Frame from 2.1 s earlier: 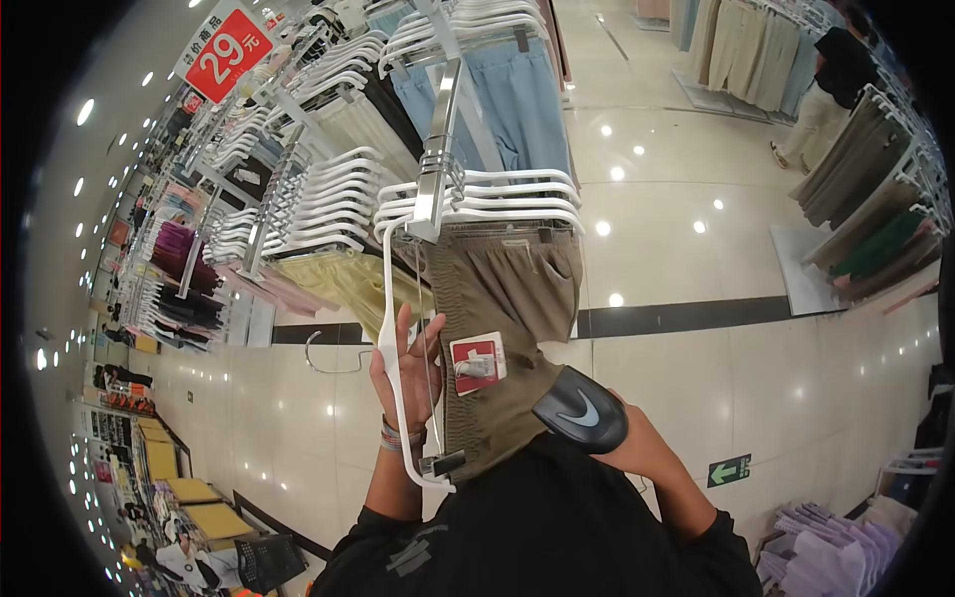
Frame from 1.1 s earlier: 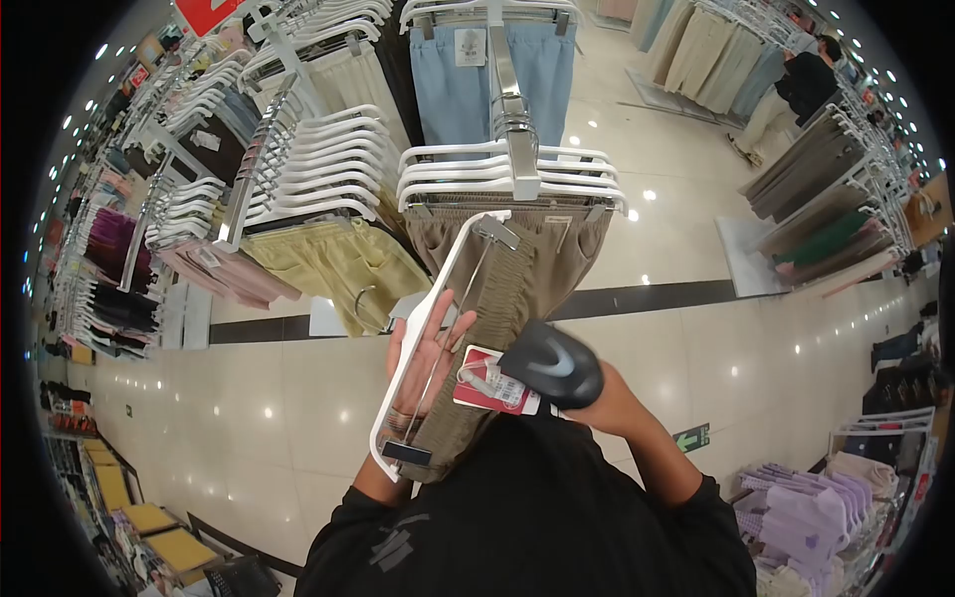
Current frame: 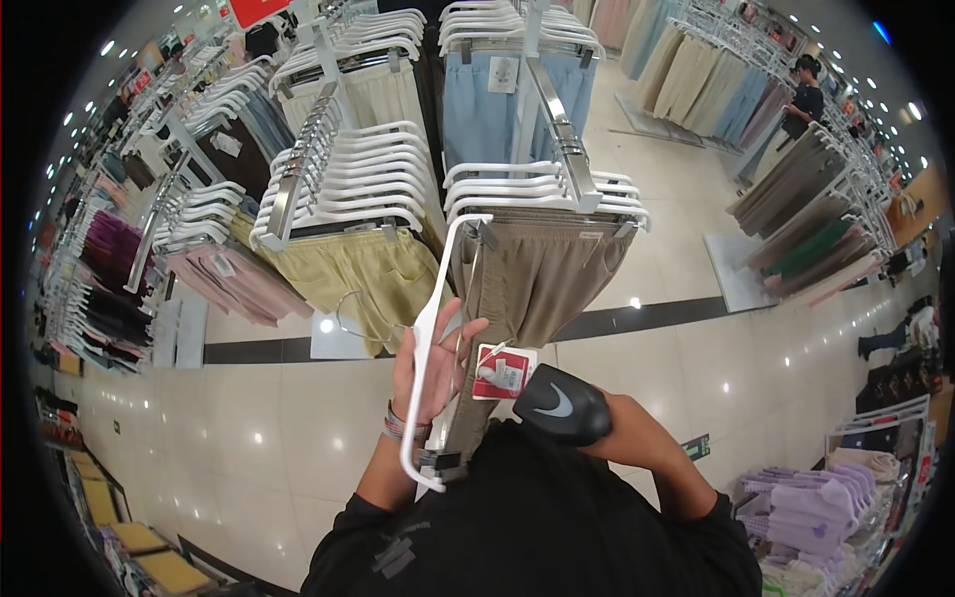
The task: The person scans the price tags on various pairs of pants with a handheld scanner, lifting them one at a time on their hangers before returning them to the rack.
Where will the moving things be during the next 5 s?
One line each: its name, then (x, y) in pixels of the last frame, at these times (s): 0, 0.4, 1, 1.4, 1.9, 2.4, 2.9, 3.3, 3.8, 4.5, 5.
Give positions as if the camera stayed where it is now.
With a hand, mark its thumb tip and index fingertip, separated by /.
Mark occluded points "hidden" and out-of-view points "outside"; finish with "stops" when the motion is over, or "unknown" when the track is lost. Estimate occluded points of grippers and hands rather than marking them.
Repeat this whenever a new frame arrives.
black handheld barcode scanner: (564, 404) (618, 426) (718, 366) (776, 273) (770, 172) (649, 100) (591, 117) (603, 116) (698, 137) (652, 183) (671, 192)
olive-brown shorts on hanger: (472, 340) (537, 362) (658, 318) (717, 276) (722, 204) (617, 132) (566, 146) (567, 152) (576, 121) (574, 109) (567, 110)
bunch of taupe shorts on hangers: (548, 254) (548, 254) (548, 254) (548, 254) (535, 242) (542, 236) (539, 232) (544, 226) (548, 188) (540, 172) (537, 168)
left hand: (398, 327)/(458, 303) (552, 323)/(554, 305) (674, 339)/(683, 318) (713, 269)/(713, 266) (541, 244)/(542, 232) (522, 219)/(514, 187) (528, 215)/(527, 186) (543, 208)/(541, 177) (519, 159)/(517, 143) (520, 153)/(516, 141) (511, 173)/(524, 158)
right hand: (572, 442)/(570, 401) (611, 472)/(605, 422) (689, 381)/(700, 341) (763, 272)/(763, 253) (753, 175)/(756, 163) (636, 116)/(633, 103) (586, 135)/(581, 130) (602, 133)/(597, 136) (686, 154)/(684, 152) (640, 197)/(639, 196) (649, 202)/(652, 196)

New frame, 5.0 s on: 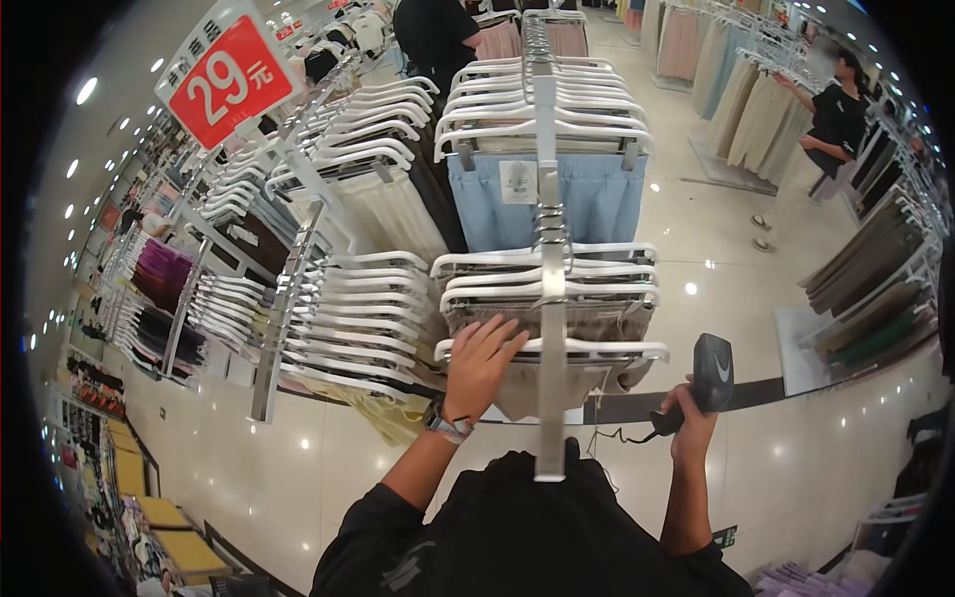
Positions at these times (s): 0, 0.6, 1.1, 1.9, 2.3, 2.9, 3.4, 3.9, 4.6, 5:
black handheld barcode scanner: (712, 375) (611, 465) (577, 362) (361, 483) (273, 471) (241, 414) (232, 369) (252, 352) (250, 336) (256, 343)
bunch of taupe shorts on hangers: (552, 321) (508, 331) stops
left hand: (503, 353)/(521, 334) (454, 428)/(466, 412) (400, 482)/(402, 469) (286, 487)/(286, 475) (265, 503)/(266, 495) (239, 468)/(241, 464) (222, 402)/(225, 396) (187, 330)/(184, 320) (198, 320)/(197, 316) (202, 334)/(198, 322)
right hand: (679, 388)/(687, 375) (575, 470)/(586, 457) (556, 374)/(568, 353) (340, 488)/(348, 473) (273, 493)/(274, 480) (242, 433)/(245, 413) (228, 385)/(233, 359) (244, 360)/(254, 348) (241, 347)/(253, 337) (245, 352)/(257, 343)

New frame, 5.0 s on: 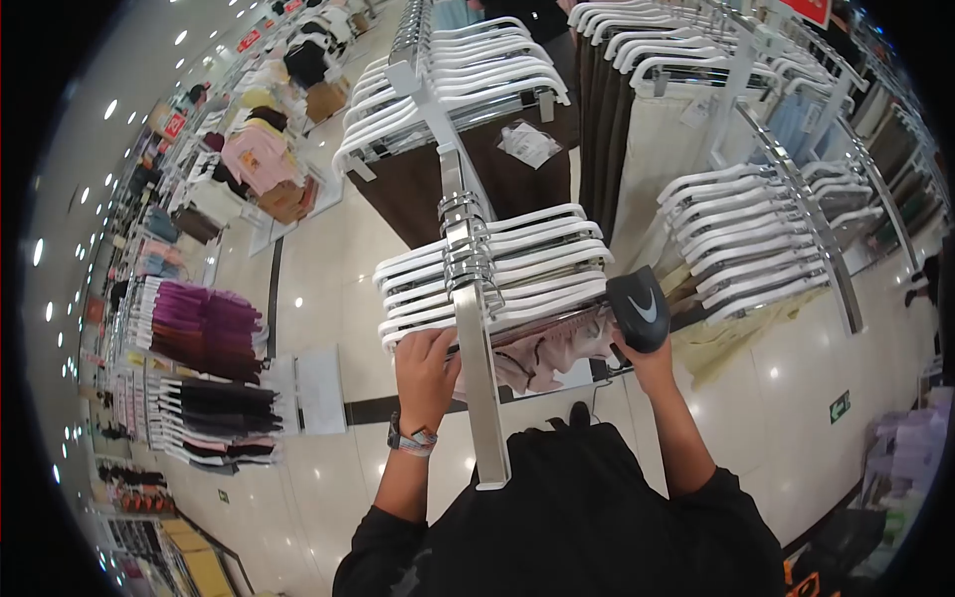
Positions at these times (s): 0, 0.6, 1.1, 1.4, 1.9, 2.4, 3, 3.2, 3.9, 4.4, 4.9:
black handheld barcode scanner: (639, 310) (702, 360) (630, 451) (503, 454) (409, 437) (407, 418) (406, 420) (452, 437) (654, 449) (676, 431) (651, 420)
pink drawstring shorts on hanger: (522, 349) (544, 371) (503, 430) (392, 434) (346, 430) (351, 416) (351, 416) (362, 425) (528, 448) (542, 410) (537, 423)
left hand: (459, 356)/(455, 332) (488, 383)/(487, 371) (426, 444)/(418, 432) (296, 441)/(289, 430) (252, 438)/(253, 432) (252, 421)/(254, 417) (255, 423)/(256, 417) (273, 441)/(269, 429) (478, 454)/(475, 444) (478, 453)/(470, 436) (482, 476)/(483, 460)
right hand: (609, 337)/(625, 314) (664, 378)/(680, 352) (594, 461)/(605, 449) (487, 486)/(496, 464) (409, 473)/(412, 445) (404, 454)/(409, 427) (403, 456)/(407, 431) (445, 461)/(444, 443) (619, 458)/(637, 447) (634, 434)/(643, 414) (621, 437)/(625, 409)

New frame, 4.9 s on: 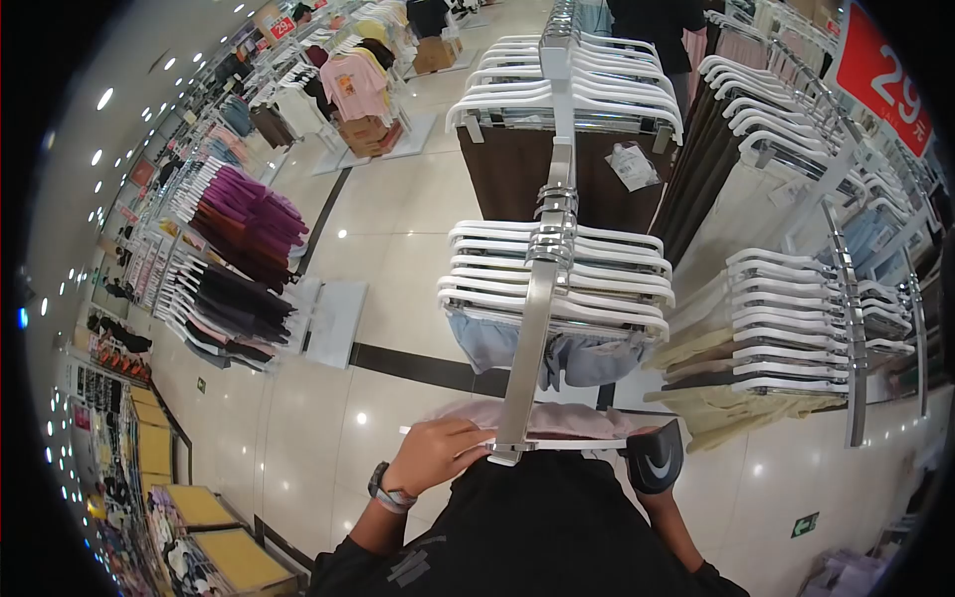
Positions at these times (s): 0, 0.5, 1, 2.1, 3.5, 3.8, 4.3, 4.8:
black handheld barcode scanner: (654, 457) (676, 452) (675, 462) (607, 523) (372, 390) (369, 395) (456, 458) (619, 497)
light blue drawstring shorts on hanger: (549, 352) (550, 349) (560, 352) (525, 377) (361, 352) (359, 353) (389, 342) (477, 378)
left hand: (484, 452)/(491, 437) (467, 310)/(468, 293) (507, 321)/(504, 311) (503, 346)/(492, 336) (245, 340)/(257, 333) (246, 346)/(256, 337) (271, 324)/(273, 311) (452, 369)/(452, 359)
right hand: (620, 463)/(635, 437) (649, 459)/(663, 441) (648, 465)/(662, 449) (572, 504)/(587, 504) (353, 417)/(363, 415) (351, 422)/(361, 419) (432, 478)/(453, 456) (586, 505)/(597, 499)

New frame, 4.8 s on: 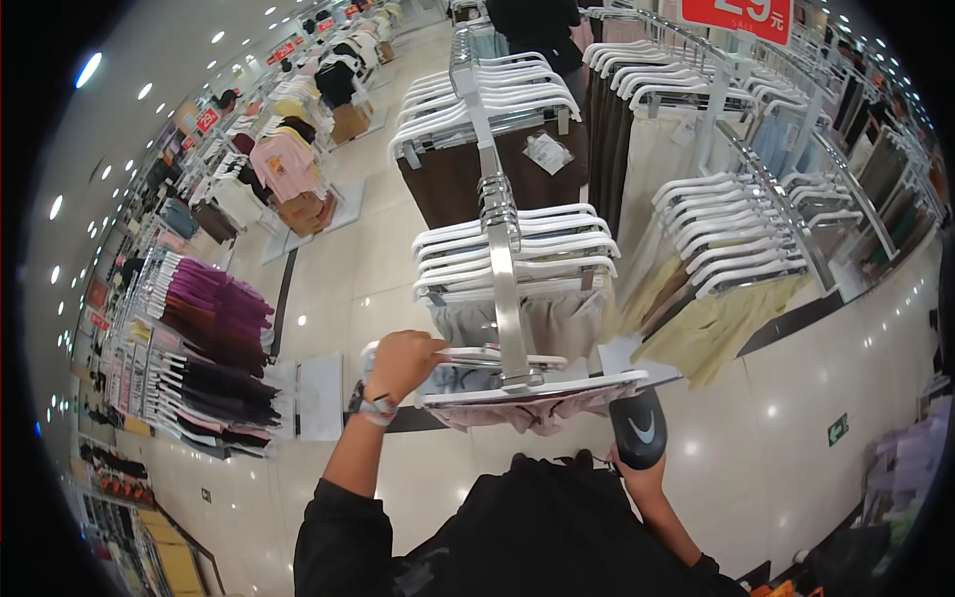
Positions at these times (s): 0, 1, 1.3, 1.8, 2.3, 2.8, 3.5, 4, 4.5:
black handheld barcode scanner: (639, 427) (687, 389) (697, 380) (690, 382) (668, 423) (654, 413) (679, 405) (642, 426) (461, 451)
light blue drawstring shorts on hanger: (470, 373) (551, 375) (556, 379) (534, 375) stops
light grey drawstring shorts on hanger: (522, 321) (522, 321) (522, 321) (522, 321) (518, 316) (523, 312) (503, 338) (409, 370) (338, 387)
left hand: (445, 357)/(443, 348) (477, 377)/(480, 365) (485, 383)/(489, 370) (435, 303)/(434, 285) (471, 296)/(468, 283) (487, 282)/(481, 275) (443, 331)/(440, 322) (343, 368)/(339, 361) (236, 413)/(233, 406)
right hand: (611, 447)/(619, 437) (659, 416)/(666, 399) (670, 395)/(676, 389) (657, 394)/(669, 386) (636, 429)/(650, 419) (620, 418)/(629, 412) (652, 422)/(661, 409) (616, 440)/(627, 427) (441, 477)/(447, 454)

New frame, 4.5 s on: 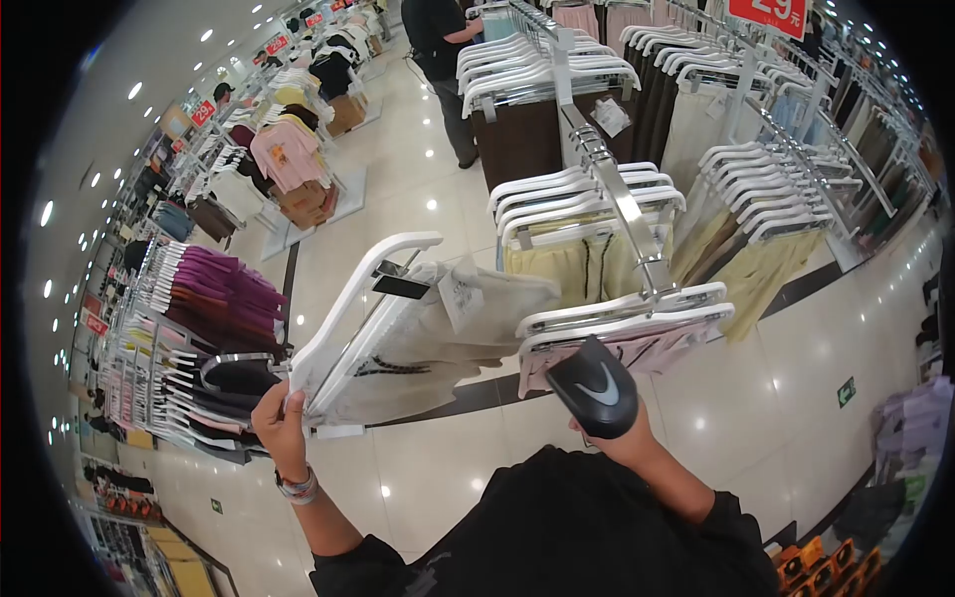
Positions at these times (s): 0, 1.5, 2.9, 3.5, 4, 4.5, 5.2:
black handheld barcode scanner: (594, 388) (544, 364) (753, 327) (742, 316) (736, 312) (722, 346) (748, 314)
light grey drawstring shorts on hanger: (425, 346) (440, 368) (613, 286) (607, 317) stops
left hand: (296, 390)/(291, 382) (327, 385)/(332, 380) (601, 266)/(600, 256) (599, 296)/(594, 289) (545, 236)/(547, 216) (563, 234)/(558, 218) (583, 227)/(579, 221)
right hand: (574, 422)/(578, 395) (527, 405)/(534, 397) (738, 355)/(740, 336) (724, 344)/(727, 323) (710, 327)/(716, 319) (692, 357)/(700, 349) (722, 328)/(730, 314)

